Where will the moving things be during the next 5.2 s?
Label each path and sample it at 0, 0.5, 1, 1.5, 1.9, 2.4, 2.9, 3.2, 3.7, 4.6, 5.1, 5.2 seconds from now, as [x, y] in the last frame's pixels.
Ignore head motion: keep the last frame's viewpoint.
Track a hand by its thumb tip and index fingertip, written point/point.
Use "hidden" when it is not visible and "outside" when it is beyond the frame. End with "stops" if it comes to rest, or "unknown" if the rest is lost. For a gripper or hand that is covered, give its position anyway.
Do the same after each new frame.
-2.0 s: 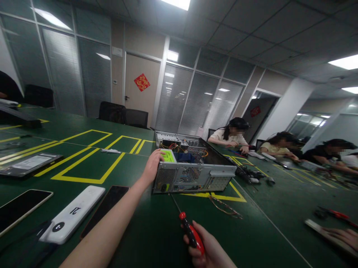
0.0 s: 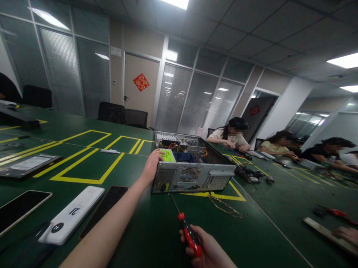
red and black screwdriver: [185, 224] [186, 223] [187, 223] [183, 224] [185, 223] [192, 209] [193, 206] [194, 205] [193, 205] stops
right hand: [189, 223]/[181, 231] [190, 222]/[184, 233] [188, 220]/[188, 229] [186, 220]/[181, 228] [189, 219]/[183, 224] [196, 207]/[189, 212] [197, 206]/[190, 210] [197, 205]/[193, 213] [196, 203]/[188, 210] [193, 201]/[182, 206] stops

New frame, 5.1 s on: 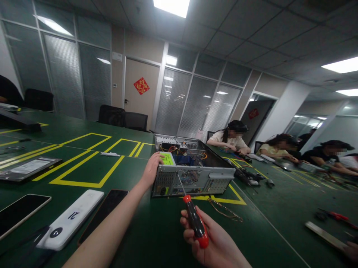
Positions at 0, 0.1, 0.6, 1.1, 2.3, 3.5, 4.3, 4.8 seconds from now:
red and black screwdriver: [190, 208] [190, 208] [192, 208] [194, 207] [191, 209] [189, 223] [178, 210] [170, 209]
right hand: [193, 205]/[183, 210] [193, 204]/[184, 210] [195, 205]/[184, 208] [198, 203]/[191, 208] [193, 203]/[186, 208] [191, 215]/[185, 225] [179, 202]/[174, 211] [175, 216]/[161, 207]

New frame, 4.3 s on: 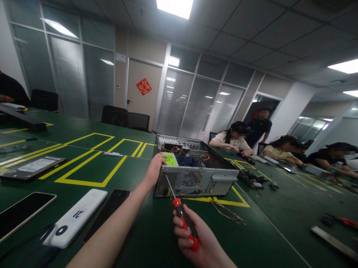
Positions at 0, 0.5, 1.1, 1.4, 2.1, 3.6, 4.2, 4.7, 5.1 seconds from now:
red and black screwdriver: [180, 211] [173, 210] [166, 211] [168, 208] [164, 211] [169, 217] [162, 234] stops
right hand: [182, 203]/[177, 212] [178, 217]/[164, 208] [176, 242]/[161, 207] [179, 231]/[161, 214] [177, 256]/[157, 217] [178, 234]/[159, 227] [166, 239]/[152, 242] [163, 237]/[150, 241] [172, 237]/[155, 241]

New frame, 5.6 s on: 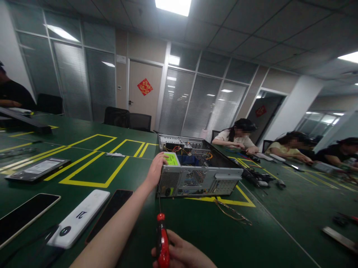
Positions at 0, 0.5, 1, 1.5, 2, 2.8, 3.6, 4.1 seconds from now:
red and black screwdriver: [162, 228] [163, 231] [163, 228] [162, 232] [171, 230] [168, 231] [171, 229] [172, 229]
right hand: [172, 249]/[158, 233] [172, 238]/[157, 235] [169, 239]/[157, 242] [158, 261]/[158, 243] [167, 229]/[167, 249] [168, 226]/[159, 239] [170, 227]/[168, 246] [171, 226]/[168, 244]

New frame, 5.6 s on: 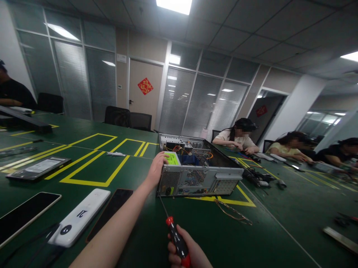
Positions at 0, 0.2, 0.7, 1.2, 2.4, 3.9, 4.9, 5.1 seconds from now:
red and black screwdriver: [173, 230] [174, 228] [171, 227] [173, 229] [170, 227] [179, 215] [179, 213] [177, 212]
right hand: [175, 223]/[169, 237] [176, 222]/[170, 235] [174, 220]/[168, 235] [172, 227]/[170, 241] [167, 223]/[166, 235] [180, 207]/[171, 217] [177, 208]/[175, 229] [178, 208]/[170, 217]

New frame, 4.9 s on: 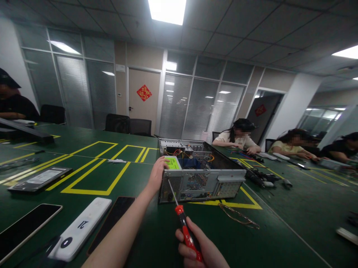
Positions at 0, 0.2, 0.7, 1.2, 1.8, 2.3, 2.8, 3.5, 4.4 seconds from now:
red and black screwdriver: [182, 220] [180, 218] [177, 216] [181, 218] [179, 219] [180, 218] [176, 220] [179, 220] [197, 218]
right hand: [180, 214]/[179, 237] [181, 214]/[173, 224] [176, 212]/[170, 225] [178, 211]/[176, 230] [179, 212]/[170, 222] [180, 211]/[172, 221] [176, 212]/[167, 223] [177, 213]/[171, 226] [197, 211]/[193, 222]

